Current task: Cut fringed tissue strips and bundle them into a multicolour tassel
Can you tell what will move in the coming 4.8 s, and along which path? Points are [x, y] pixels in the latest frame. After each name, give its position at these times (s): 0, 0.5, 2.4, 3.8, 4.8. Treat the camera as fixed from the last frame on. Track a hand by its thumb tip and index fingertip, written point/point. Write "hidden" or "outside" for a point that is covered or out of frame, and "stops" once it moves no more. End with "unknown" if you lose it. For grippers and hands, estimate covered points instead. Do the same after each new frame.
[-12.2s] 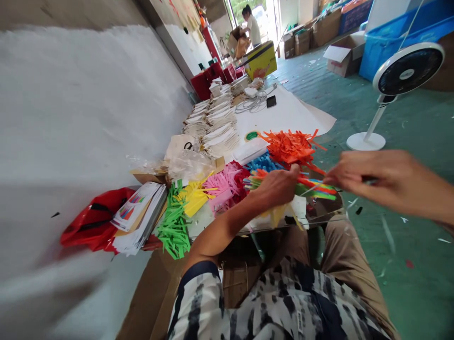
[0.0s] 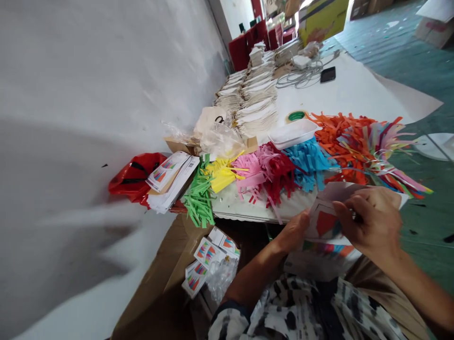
white printed packaging sleeve: [339, 225] [335, 231] [374, 218] [339, 204] [350, 201]
left hand: [310, 213]/[328, 216] [316, 208]/[316, 194] [364, 195]/[352, 191] [328, 171]/[321, 167] [330, 170]/[318, 170]
right hand: [332, 205]/[346, 212] [383, 176]/[352, 168] unknown

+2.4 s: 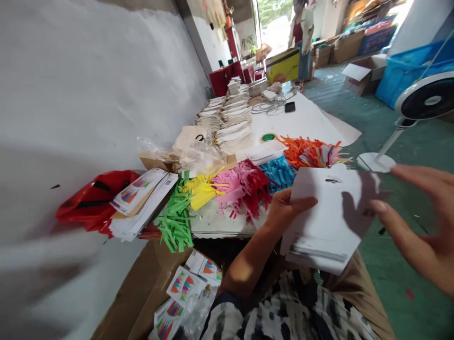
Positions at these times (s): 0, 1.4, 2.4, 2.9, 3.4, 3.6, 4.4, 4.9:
white printed packaging sleeve: [328, 219] [305, 211] [314, 208] [329, 201] [344, 216] [346, 222] [345, 235] [331, 230]
left hand: [318, 201]/[312, 199] [293, 183]/[289, 181] [296, 182]/[288, 183] [312, 182]/[305, 183] [333, 191]/[325, 188] [339, 201]/[329, 198] [344, 221]/[336, 218] [333, 209]/[324, 207]

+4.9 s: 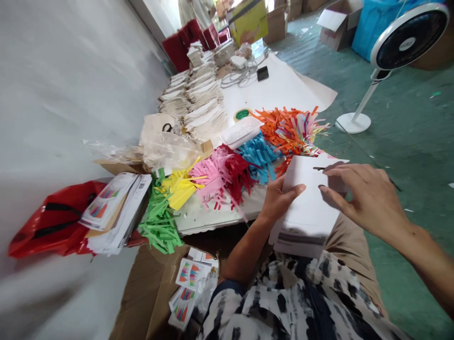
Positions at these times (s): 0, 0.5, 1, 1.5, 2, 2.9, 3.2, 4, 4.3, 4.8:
white printed packaging sleeve: [309, 206] [305, 199] [305, 206] [302, 183] [310, 192] [320, 212] [318, 219] [317, 203] [322, 204] [319, 207]
left hand: [309, 186]/[302, 183] [310, 179]/[301, 176] [300, 174]/[294, 170] [289, 166]/[282, 161] [300, 176]/[284, 163] [325, 196]/[308, 166] [304, 182]/[308, 186] unknown
right hand: [324, 189]/[327, 174] [320, 186]/[329, 183] [317, 171]/[312, 165] [336, 159]/[339, 138] [331, 170]/[335, 151] [319, 180]/[318, 177] [311, 177]/[317, 162] [336, 183]/[334, 167] [337, 178]/[336, 175] [339, 180]/[334, 186]

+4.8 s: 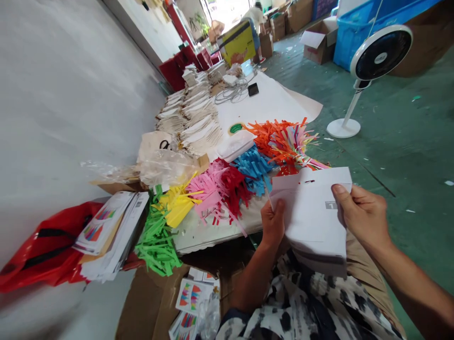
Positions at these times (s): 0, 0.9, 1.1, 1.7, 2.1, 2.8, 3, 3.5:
left hand: [280, 199]/[286, 202] [280, 204]/[274, 208] [281, 204]/[276, 210] [287, 207]/[280, 212] [287, 206]/[280, 210] [280, 209]/[270, 212] [281, 213]/[269, 215] [281, 225]/[272, 228]
right hand: [332, 190]/[328, 196] [339, 198]/[351, 190] [343, 197]/[350, 192] [347, 195]/[356, 197] [355, 195]/[358, 199] [369, 230]/[354, 217] [370, 226]/[363, 214] [360, 219]/[369, 213]

